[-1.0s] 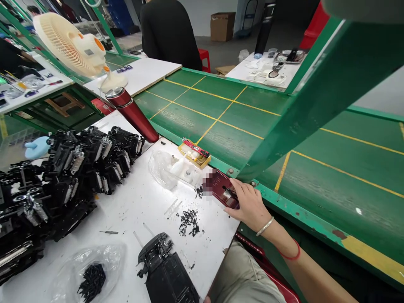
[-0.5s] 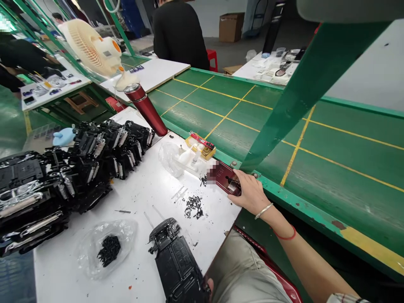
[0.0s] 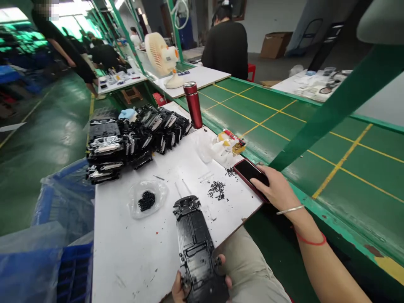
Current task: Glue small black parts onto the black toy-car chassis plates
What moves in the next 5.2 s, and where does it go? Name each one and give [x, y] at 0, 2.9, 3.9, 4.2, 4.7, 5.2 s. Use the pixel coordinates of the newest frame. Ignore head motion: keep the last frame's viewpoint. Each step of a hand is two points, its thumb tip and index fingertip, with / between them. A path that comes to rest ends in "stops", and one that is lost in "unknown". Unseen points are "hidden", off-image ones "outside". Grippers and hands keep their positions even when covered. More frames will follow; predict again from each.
black toy-car chassis plate: [196, 248] [184, 245] [184, 238] [187, 233] [186, 231] [188, 229]
smartphone in red case: [251, 176] hidden [241, 200] stops
glue syringe with blue tip: hidden [225, 135] [232, 235] outside [227, 299] [226, 296]
left hand: [187, 267]/[211, 251] [168, 255]/[200, 240] [174, 249]/[200, 233] [176, 246]/[203, 231] [177, 246]/[205, 229] [178, 246]/[207, 227]
right hand: [250, 178]/[252, 166] [217, 147]/[219, 145] unknown

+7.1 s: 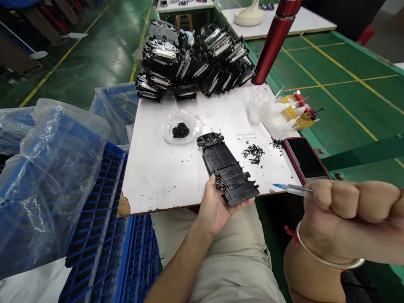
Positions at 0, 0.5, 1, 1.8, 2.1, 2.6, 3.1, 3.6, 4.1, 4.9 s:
black toy-car chassis plate: [225, 169] [227, 163] [228, 163] [226, 163] [224, 162] [227, 169] [218, 176] [219, 179] [216, 175] [215, 170]
glue syringe with blue tip: [328, 195] [292, 195] [283, 192] [278, 189] [276, 180] [361, 177] [372, 119] [304, 100] [315, 101] [315, 101]
left hand: [215, 173]/[235, 173] [224, 169]/[239, 170] [222, 170]/[240, 169] [224, 169]/[239, 169] [223, 170]/[240, 169] [224, 169]/[234, 169] [225, 206]/[217, 189] [233, 210]/[216, 198] [221, 212]/[208, 199] [218, 205]/[206, 193]
right hand: outside/[396, 227] [349, 188]/[314, 209] [332, 184]/[300, 204] [325, 178]/[292, 199] [313, 160]/[285, 193] outside/[392, 192] outside/[387, 112] [345, 58]/[313, 85] [277, 149]/[275, 150] [259, 163]/[258, 163]

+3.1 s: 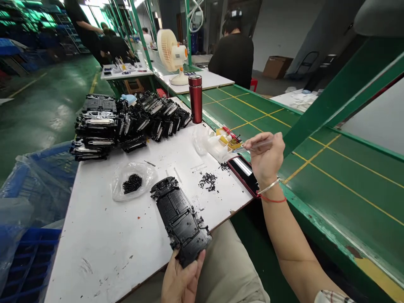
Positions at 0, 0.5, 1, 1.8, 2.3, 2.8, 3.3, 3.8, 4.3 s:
glue syringe with blue tip: [254, 145] [223, 135] [231, 133] stops
small black plastic part: hidden hidden hidden hidden [209, 187] [192, 228] [191, 246] [195, 249] [204, 252]
left hand: [189, 254]/[182, 235] [196, 255]/[184, 246] [189, 264]/[173, 252] [184, 255]/[170, 246] [186, 255]/[171, 246] [173, 258]/[175, 243] [187, 256]/[189, 246] [191, 259]/[195, 251] [200, 261]/[203, 253]
right hand: [280, 129]/[254, 142] [229, 111]/[223, 125] [218, 176]/[218, 176] [213, 190]/[211, 190] [210, 186]/[210, 189] [196, 232]/[193, 230] [192, 246]/[192, 241] [196, 248]/[198, 235] [202, 249]/[206, 234]

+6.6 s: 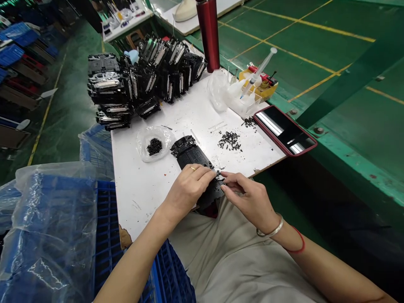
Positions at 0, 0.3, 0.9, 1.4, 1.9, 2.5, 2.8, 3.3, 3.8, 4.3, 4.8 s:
black toy-car chassis plate: [197, 167] [197, 164] [197, 162] [196, 160] [196, 160] [196, 164] [194, 165] [190, 168] [194, 173] [187, 176] [175, 190]
small black plastic part: [217, 173] [217, 172] [218, 172] [217, 170] [217, 170] [218, 172] [217, 173] [217, 175] [217, 176] [211, 181] hidden
left hand: [210, 178]/[217, 175] [211, 174]/[215, 176] [211, 172]/[216, 171] [210, 174]/[217, 172] [209, 175]/[217, 173] [211, 175]/[216, 173] [211, 176]/[216, 176] [211, 178]/[215, 176] [180, 187]/[172, 177] [198, 205]/[190, 188] [175, 216]/[179, 200]
right hand: [224, 187]/[223, 185] [223, 186]/[224, 185] [224, 184]/[224, 186] [225, 183]/[225, 185] [224, 183]/[222, 182] [225, 185]/[223, 185] [226, 185]/[224, 187] [223, 187]/[223, 187] [223, 186]/[225, 186] [222, 189]/[222, 187] [155, 142]/[154, 144]

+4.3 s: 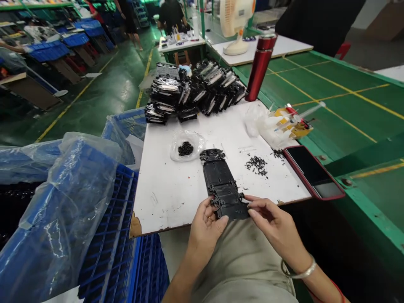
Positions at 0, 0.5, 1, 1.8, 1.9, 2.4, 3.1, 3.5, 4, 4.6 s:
black toy-car chassis plate: [222, 185] [211, 194] [209, 191] [206, 193] [204, 192] [203, 190] stops
small black plastic part: hidden hidden hidden [183, 145] [182, 149] [191, 181] [187, 189] stops
left hand: [226, 217]/[215, 197] [204, 219]/[202, 205] [198, 219]/[201, 202] [188, 206]/[194, 191] [188, 202]/[193, 190] [189, 200]/[187, 189] [194, 205]/[190, 188] [196, 205]/[190, 188] stops
right hand: [252, 208]/[251, 207] [193, 145]/[191, 146] [183, 145]/[182, 147] [181, 146]/[183, 147] [185, 152]/[184, 150] [198, 178]/[191, 180] [192, 188]/[191, 191] [192, 189]/[197, 191] stops

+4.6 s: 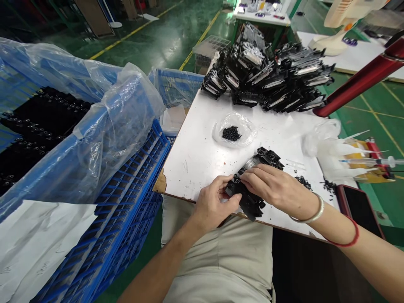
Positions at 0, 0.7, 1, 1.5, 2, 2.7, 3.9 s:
black toy-car chassis plate: [252, 183] [256, 181] [259, 183] [259, 184] [258, 187] [273, 188] [186, 154]
small black plastic part: [238, 177] [237, 179] [239, 181] [239, 181] [238, 185] [239, 195] hidden
left hand: [238, 196]/[235, 179] [236, 185]/[235, 180] [239, 186]/[236, 182] [240, 187]/[235, 182] [239, 191]/[235, 185] [238, 203]/[238, 194] [171, 159]/[170, 158]
right hand: [245, 181]/[245, 184] [248, 185]/[244, 189] [250, 187]/[245, 193] [248, 187]/[246, 193] [270, 192]/[267, 184] [295, 222]/[295, 219] [286, 166]/[280, 164]

